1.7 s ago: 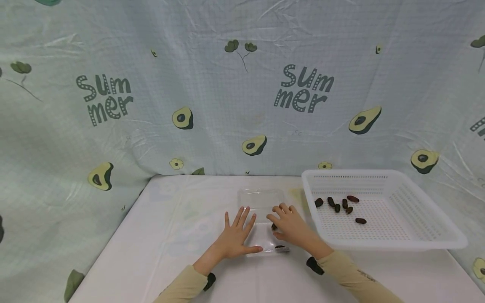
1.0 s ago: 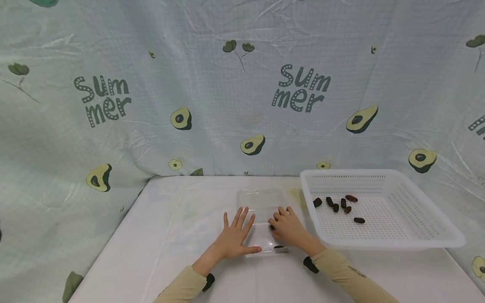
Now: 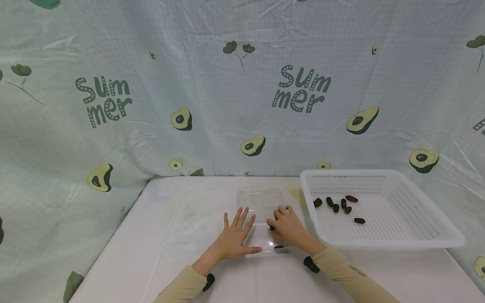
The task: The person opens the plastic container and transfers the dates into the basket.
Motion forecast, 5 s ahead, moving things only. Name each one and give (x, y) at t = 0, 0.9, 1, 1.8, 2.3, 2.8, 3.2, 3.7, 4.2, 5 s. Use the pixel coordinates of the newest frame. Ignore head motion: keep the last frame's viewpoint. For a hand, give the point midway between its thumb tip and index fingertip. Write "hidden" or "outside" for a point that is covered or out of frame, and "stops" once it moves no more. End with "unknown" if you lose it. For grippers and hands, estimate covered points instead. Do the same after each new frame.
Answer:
dark date: (272, 228) (304, 215) (313, 210) (354, 184) (345, 185) (333, 198) stops
right hand: (269, 228) (299, 213) (307, 209) (350, 184) (342, 186) (340, 187) (336, 185) (321, 195) (290, 213) (276, 224)

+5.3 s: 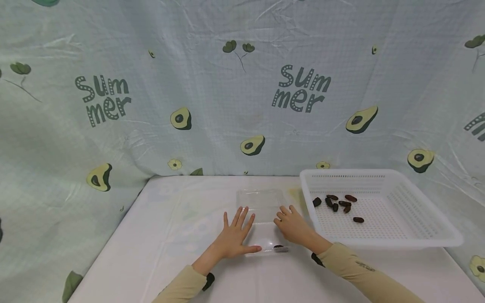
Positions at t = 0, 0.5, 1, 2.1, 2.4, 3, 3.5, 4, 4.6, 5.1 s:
dark date: hidden hidden (282, 232) (317, 213) (340, 196) (359, 182) (352, 182) (342, 198) stops
right hand: (277, 225) (277, 227) (276, 226) (309, 211) (333, 196) (354, 183) (346, 181) (345, 180) (332, 183) (301, 211)

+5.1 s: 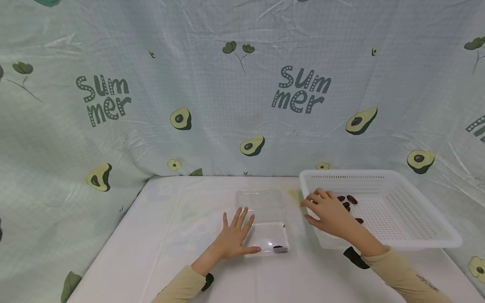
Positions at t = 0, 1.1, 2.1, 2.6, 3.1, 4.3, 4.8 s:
dark date: (277, 247) (277, 247) (273, 244) (274, 240) (290, 227) (357, 188) (350, 182)
right hand: (300, 211) (274, 244) (270, 244) (273, 236) (289, 224) (354, 190) (348, 184)

